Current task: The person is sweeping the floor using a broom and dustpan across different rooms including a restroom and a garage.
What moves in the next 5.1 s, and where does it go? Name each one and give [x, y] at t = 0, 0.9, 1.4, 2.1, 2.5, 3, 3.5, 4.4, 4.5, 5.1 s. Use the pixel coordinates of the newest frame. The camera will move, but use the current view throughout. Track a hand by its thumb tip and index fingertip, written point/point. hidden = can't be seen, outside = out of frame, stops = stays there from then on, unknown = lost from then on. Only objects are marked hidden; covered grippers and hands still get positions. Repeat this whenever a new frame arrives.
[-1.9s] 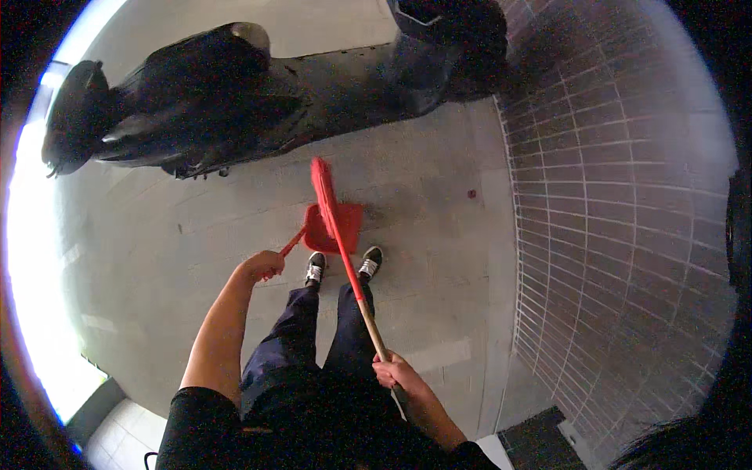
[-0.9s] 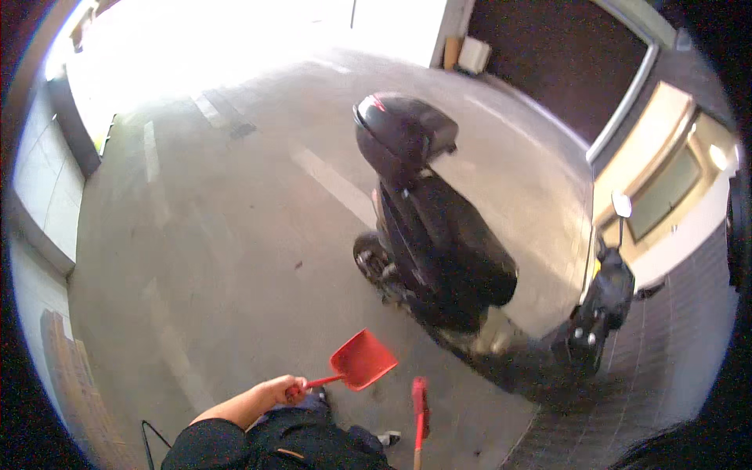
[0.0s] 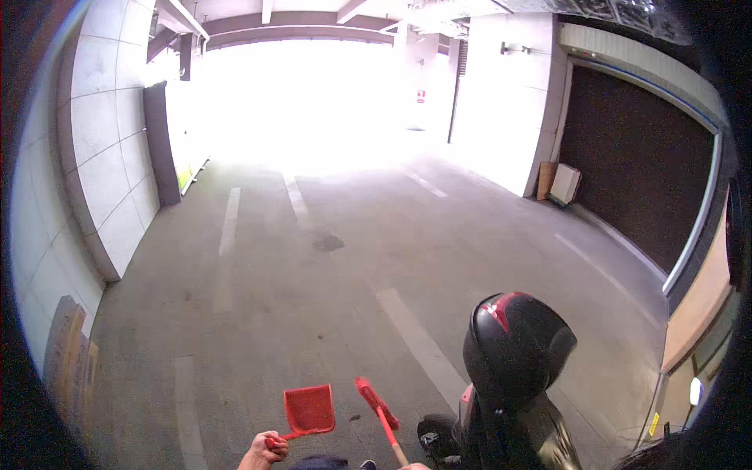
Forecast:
red broom with wooden handle: [387, 428] [426, 320] [464, 296] [494, 282] [514, 302] [573, 311] [610, 339] [671, 371] [674, 371] [688, 383]
red dustpan: [309, 411] [342, 271] [397, 240] [472, 229] [524, 243] [570, 270] [614, 294] [670, 333] [672, 335] [692, 354]
left hand: [275, 442]/[273, 446] [325, 285]/[322, 287] [375, 241]/[372, 241] [456, 226]/[455, 226] [505, 235]/[504, 234] [554, 253]/[554, 257] [604, 283]/[602, 283] [662, 321]/[662, 320] [665, 326]/[664, 325] [686, 346]/[686, 345]
right hand: outside [423, 329]/[426, 330] [469, 295]/[468, 296] [496, 288]/[497, 286] [510, 304]/[510, 303] [571, 312]/[571, 310] [606, 339]/[606, 338] [667, 371]/[668, 370] [670, 372]/[671, 371] [686, 382]/[687, 382]

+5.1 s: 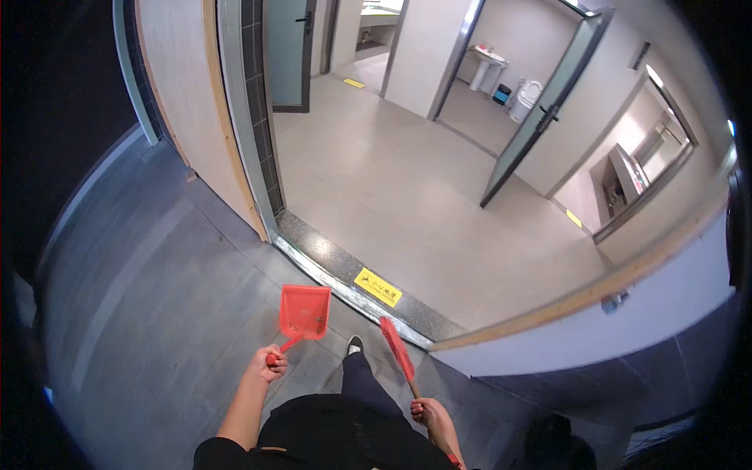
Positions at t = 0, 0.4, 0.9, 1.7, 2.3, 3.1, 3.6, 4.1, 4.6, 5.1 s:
red broom with wooden handle: [410, 378] [415, 295] [403, 233] [393, 200] [391, 213] [450, 209] [449, 201] [454, 152] [456, 113] [422, 94]
red dustpan: [304, 314] [326, 241] [330, 211] [333, 204] [335, 203] [365, 159] [373, 147] [393, 124] [390, 96] [363, 82]
left hand: [276, 358]/[272, 358] [305, 288]/[301, 287] [320, 239]/[316, 239] [336, 219]/[332, 220] [333, 224]/[328, 223] [343, 170]/[341, 172] [359, 151]/[357, 153] [380, 125]/[379, 127] [386, 103]/[384, 104] [366, 90]/[365, 91]
right hand: [414, 407]/[420, 411] [418, 319]/[425, 321] [410, 255]/[416, 256] [399, 219]/[401, 221] [416, 240]/[415, 241] [454, 212]/[455, 212] [459, 203]/[460, 200] [471, 154]/[470, 154] [468, 111]/[467, 114] [432, 102]/[434, 101]

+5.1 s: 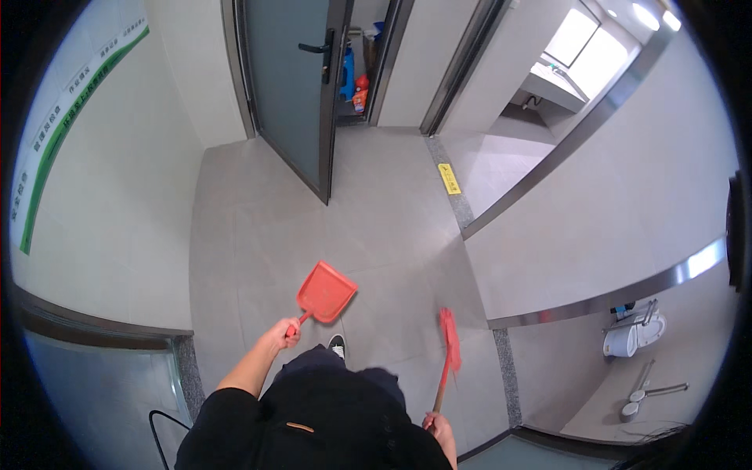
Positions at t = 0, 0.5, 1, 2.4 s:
red broom with wooden handle: [444, 378] [432, 258] [417, 171] [461, 215]
red dustpan: [325, 294] [347, 214] [364, 176] [385, 155]
left hand: [296, 335]/[293, 333] [326, 254]/[323, 251] [356, 203]/[352, 202] [355, 169]/[351, 169]
right hand: [428, 419]/[431, 423] [435, 306]/[436, 307] [424, 192]/[426, 195] [453, 225]/[456, 225]

